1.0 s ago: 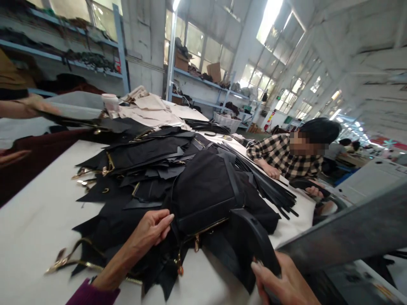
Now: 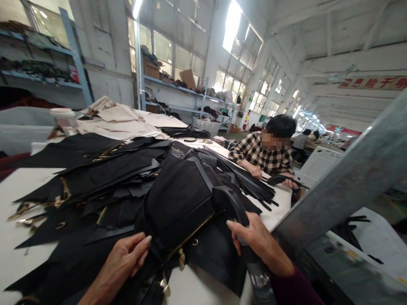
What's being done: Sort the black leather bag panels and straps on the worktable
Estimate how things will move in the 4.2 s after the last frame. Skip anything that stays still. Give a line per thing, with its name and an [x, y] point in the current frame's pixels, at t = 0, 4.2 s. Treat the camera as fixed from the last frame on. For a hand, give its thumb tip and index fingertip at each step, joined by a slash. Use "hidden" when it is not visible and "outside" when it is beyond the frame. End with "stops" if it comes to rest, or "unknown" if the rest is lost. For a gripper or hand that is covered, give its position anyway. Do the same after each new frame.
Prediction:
black bag panel with gold zipper pocket: [180, 203] [198, 196]
left hand: [155, 236]/[143, 256] [155, 222]/[158, 219]

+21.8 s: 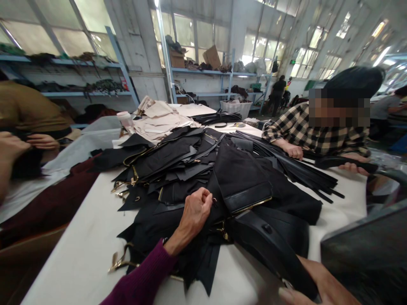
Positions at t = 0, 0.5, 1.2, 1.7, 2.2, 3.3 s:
black handheld thread trimming tool: hidden hidden [257, 232] [275, 244] [361, 286] [325, 256]
black bag panel with gold zipper pocket: [240, 180] [241, 182] [246, 180] [247, 186] [243, 185] [239, 189]
left hand: [213, 194]/[212, 200] [218, 190]/[213, 201] [225, 198]/[218, 214] [229, 199]/[222, 216] [260, 210]/[265, 198] [244, 224]/[256, 212]

